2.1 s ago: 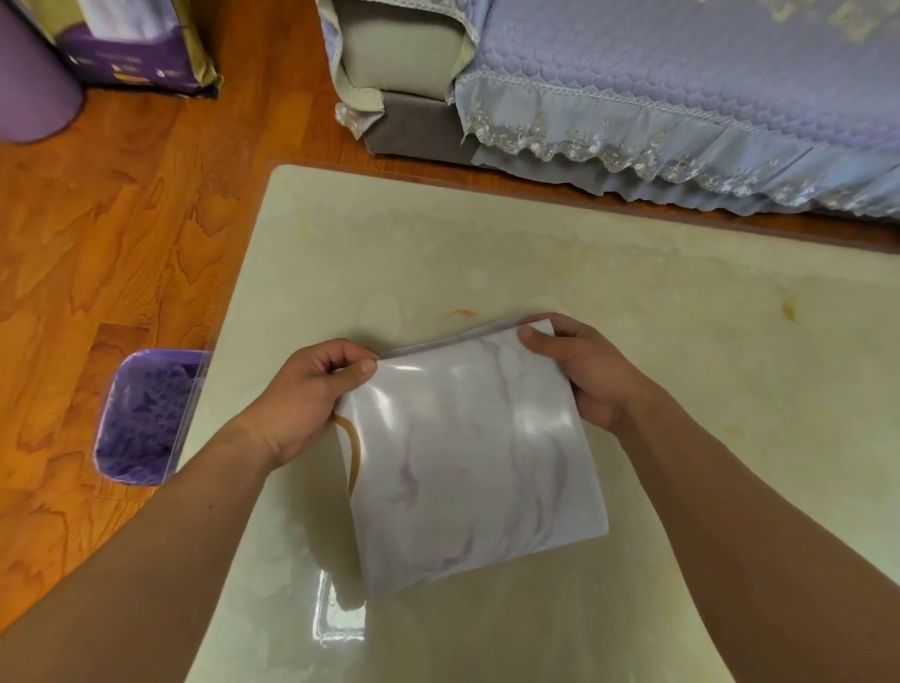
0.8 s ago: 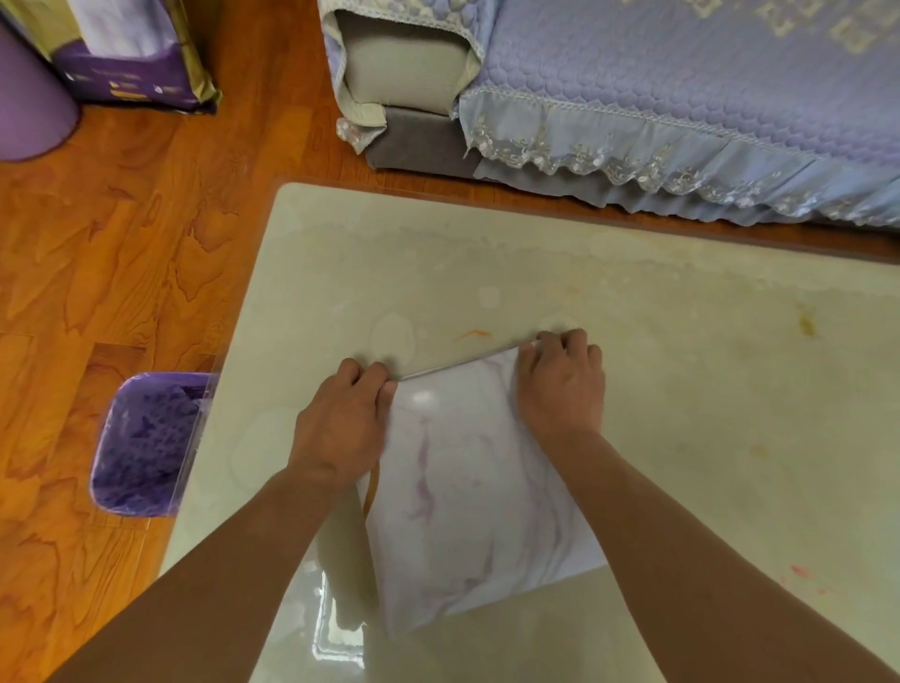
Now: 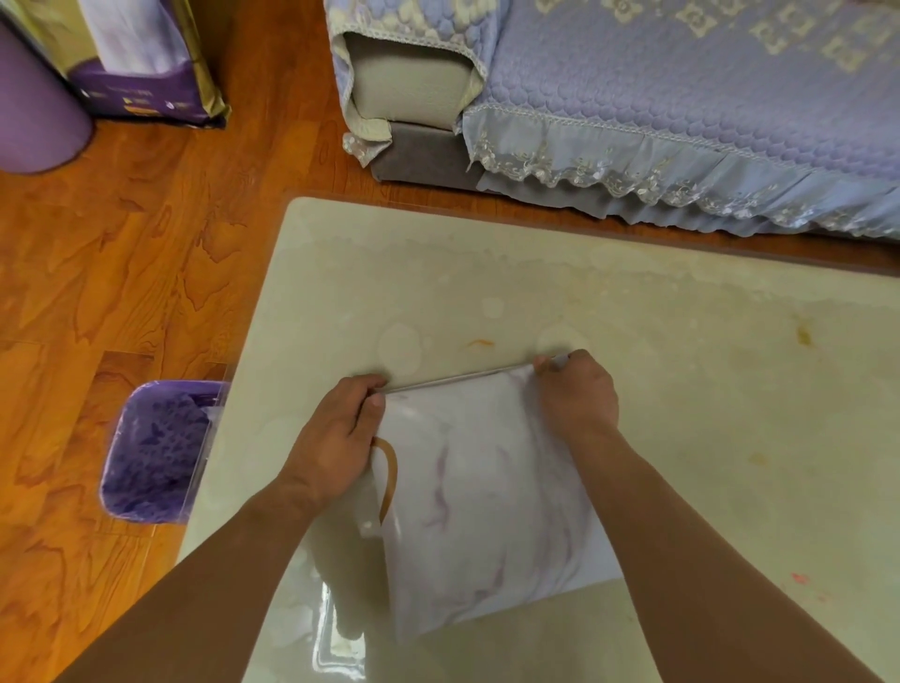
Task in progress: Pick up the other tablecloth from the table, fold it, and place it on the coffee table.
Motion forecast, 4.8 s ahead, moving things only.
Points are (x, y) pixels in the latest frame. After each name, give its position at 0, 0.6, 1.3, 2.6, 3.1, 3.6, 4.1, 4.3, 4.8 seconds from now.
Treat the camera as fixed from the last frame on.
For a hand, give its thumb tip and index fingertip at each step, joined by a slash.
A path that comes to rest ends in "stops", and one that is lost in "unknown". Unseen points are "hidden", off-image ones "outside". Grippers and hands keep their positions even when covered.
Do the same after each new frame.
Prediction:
white marble-patterned tablecloth: (485, 496) (479, 491) (489, 483) (510, 489) (756, 664) outside outside stops
left hand: (378, 392)/(385, 385) (440, 434)/(426, 392) (466, 470)/(443, 409) (449, 434)/(445, 401) outside outside outside outside outside
right hand: (546, 355)/(561, 366) (551, 360)/(565, 361) (511, 440)/(538, 380) (519, 545)/(527, 538) (846, 664)/(823, 641) outside outside outside outside

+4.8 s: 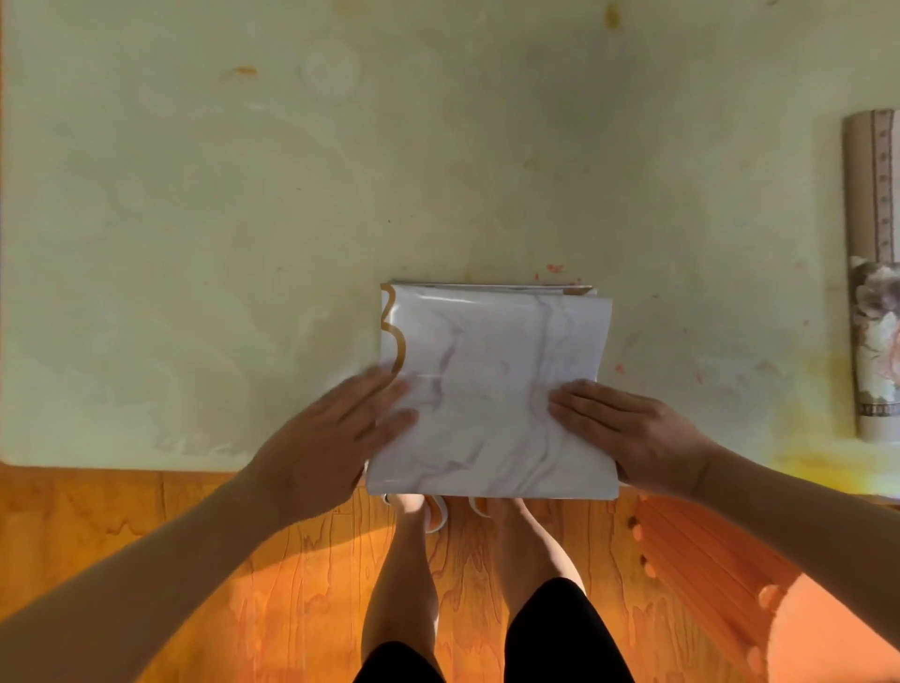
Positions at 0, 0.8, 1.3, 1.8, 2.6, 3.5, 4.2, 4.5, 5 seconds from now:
white marble-patterned tablecloth: (492, 391) (495, 330) (509, 328) (500, 326) (493, 321) (488, 320) (486, 322) (488, 323) (496, 326)
left hand: (372, 446)/(405, 404) (399, 295)/(372, 293) (468, 295)/(428, 264) (477, 296)/(462, 248) (441, 239)/(422, 211) (434, 251)/(424, 238) (424, 250)/(419, 247) (385, 210)/(374, 188) (370, 220)/(374, 205)
right hand: (579, 440)/(558, 399) (585, 301)/(581, 322) (579, 303)/(629, 297) (533, 280)/(549, 288) (534, 280)/(552, 290) (477, 258)/(485, 277) (467, 245)/(474, 261) (472, 263)/(472, 261) (432, 275)/(444, 274)

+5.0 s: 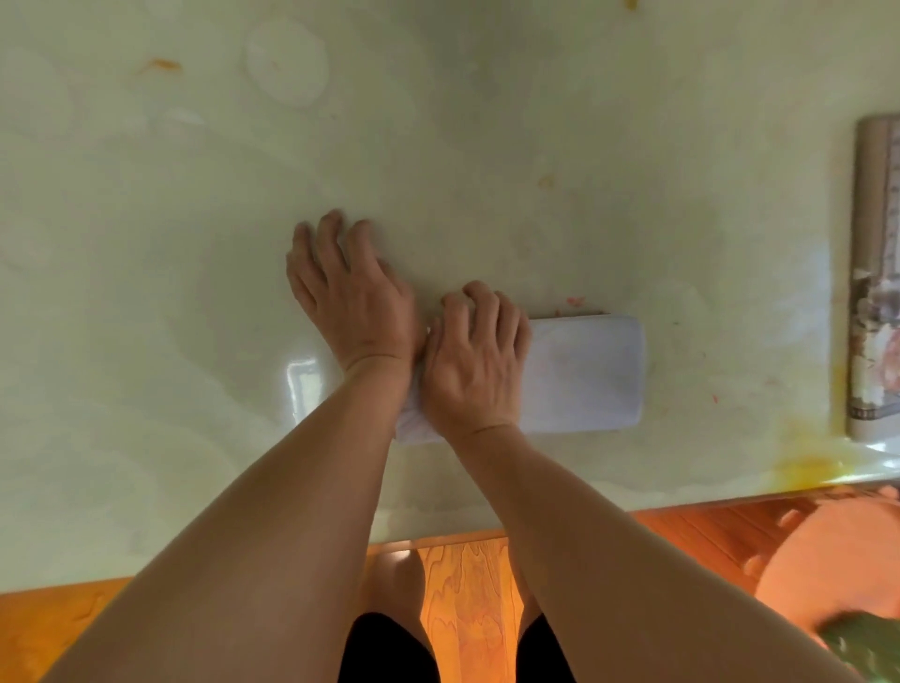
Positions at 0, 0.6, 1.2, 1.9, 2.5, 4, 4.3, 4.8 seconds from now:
white marble-patterned tablecloth: (523, 379) (510, 381) (512, 379) (587, 419) (840, 447) outside (855, 338) (858, 325)
left hand: (363, 261)/(363, 238) (385, 318)/(369, 301) (409, 330)/(362, 323) (569, 427)/(548, 391) (831, 419)/(756, 358) outside outside/(880, 231) (887, 196)/(836, 185)
right hand: (447, 327)/(457, 319) (503, 324)/(500, 306) (566, 303)/(584, 277) (664, 307)/(682, 273) outside outside/(862, 450) outside/(830, 410) (890, 374)/outside

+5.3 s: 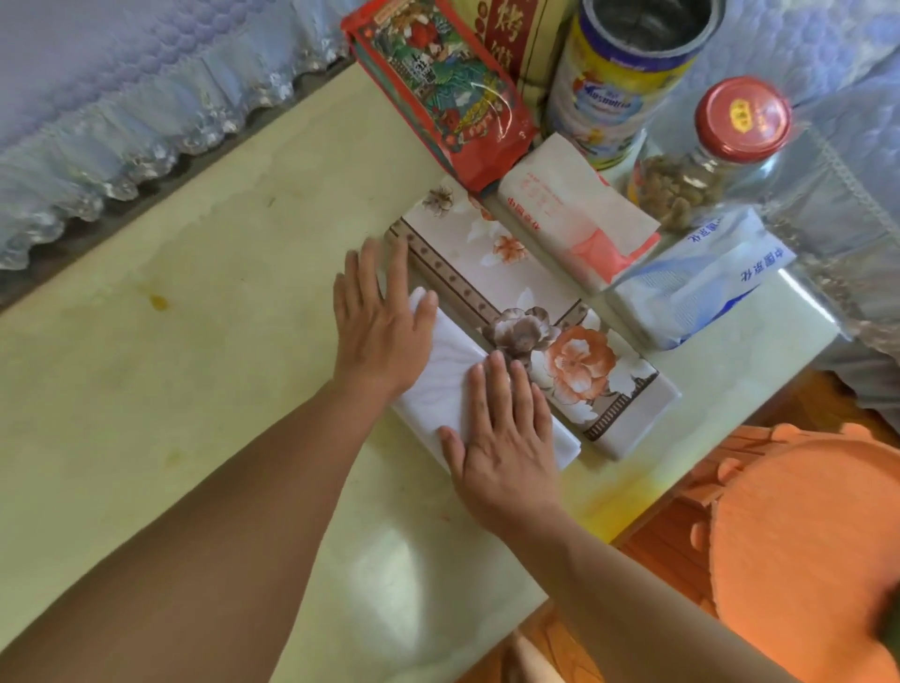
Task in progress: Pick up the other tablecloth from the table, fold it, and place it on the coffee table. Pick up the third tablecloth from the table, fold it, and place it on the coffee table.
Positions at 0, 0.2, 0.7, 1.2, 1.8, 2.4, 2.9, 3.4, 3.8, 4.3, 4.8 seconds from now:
white marble-patterned tablecloth: (457, 387) (453, 392) (466, 405) (447, 421) (431, 414) (548, 380) (545, 409) (485, 396) (482, 387) (475, 393) (453, 670)
left hand: (429, 298)/(399, 245) (441, 382)/(432, 320) (446, 383)/(438, 314) (443, 431)/(447, 446) (464, 412)/(451, 425) (452, 289)/(383, 221) (428, 283)/(410, 328) (405, 293)/(387, 326) (409, 307)/(380, 326) (392, 499)/(333, 456) outside
right hand: (447, 424)/(483, 364) (444, 423)/(485, 363) (467, 491)/(467, 417) (495, 475)/(501, 401) (492, 562)/(480, 404) (664, 464)/(602, 413) (625, 465)/(591, 396) (547, 445)/(555, 392) (467, 494)/(501, 399) (487, 495)/(509, 392) outside

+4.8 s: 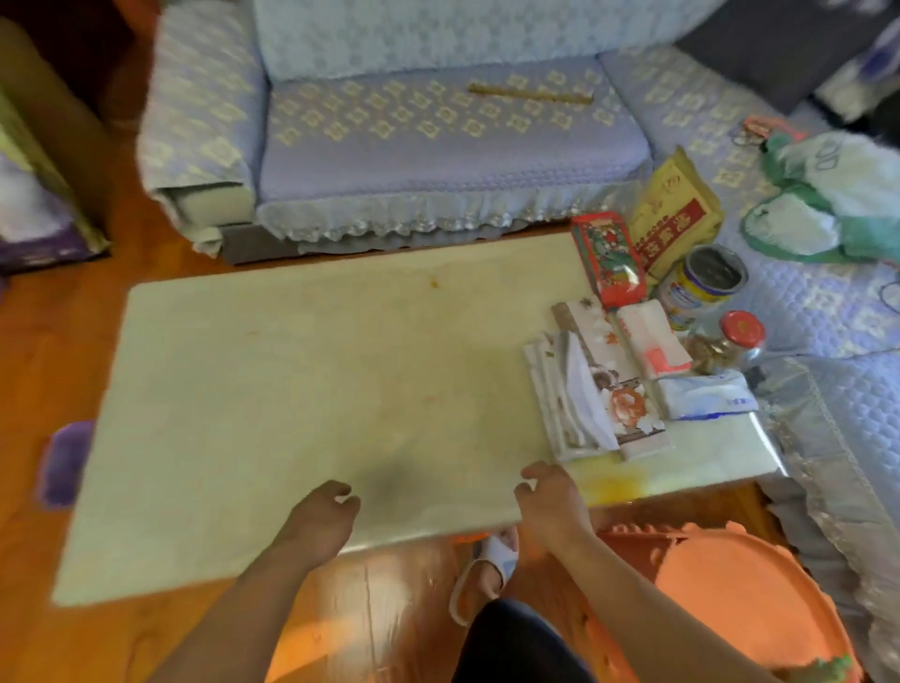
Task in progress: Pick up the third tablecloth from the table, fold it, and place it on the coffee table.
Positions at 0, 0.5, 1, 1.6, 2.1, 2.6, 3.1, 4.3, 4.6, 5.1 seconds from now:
right hand: (523, 486)/(521, 473) outside unknown

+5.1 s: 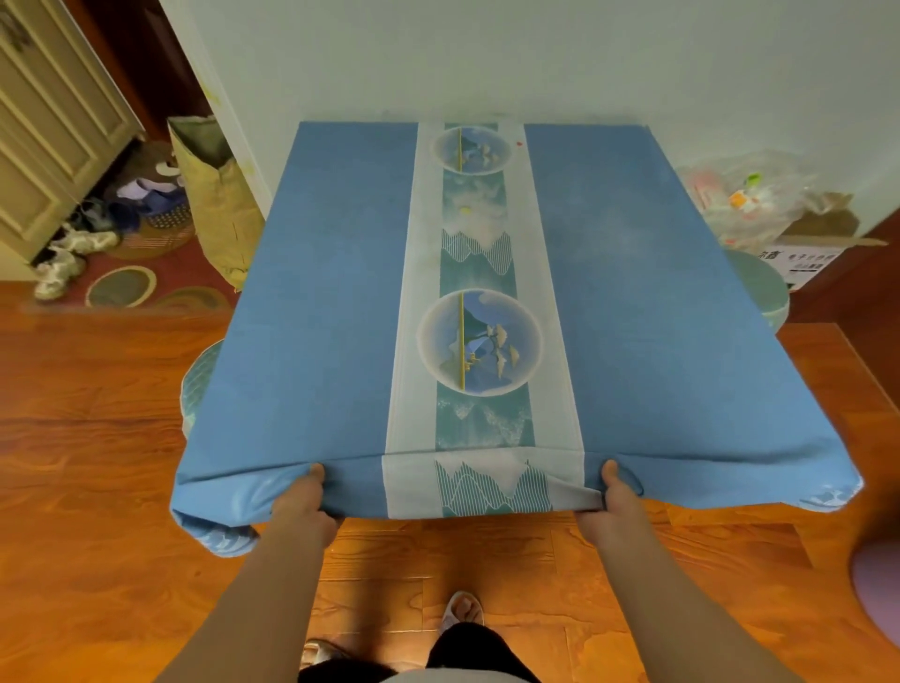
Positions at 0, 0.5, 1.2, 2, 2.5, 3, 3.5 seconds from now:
blue tablecloth with patterned stripe: (480, 332) (474, 371) (401, 417) (430, 454) (476, 442) (428, 434) (280, 566)
wooden folding table: (480, 310) (477, 342) stops
left hand: (325, 453)/(313, 478) (306, 514)/(297, 527) (111, 575)/(169, 555) outside outside/(51, 628) outside unknown
right hand: (600, 451)/(586, 461) (605, 514)/(589, 521) (672, 605)/(681, 577) outside (898, 681)/outside outside unknown

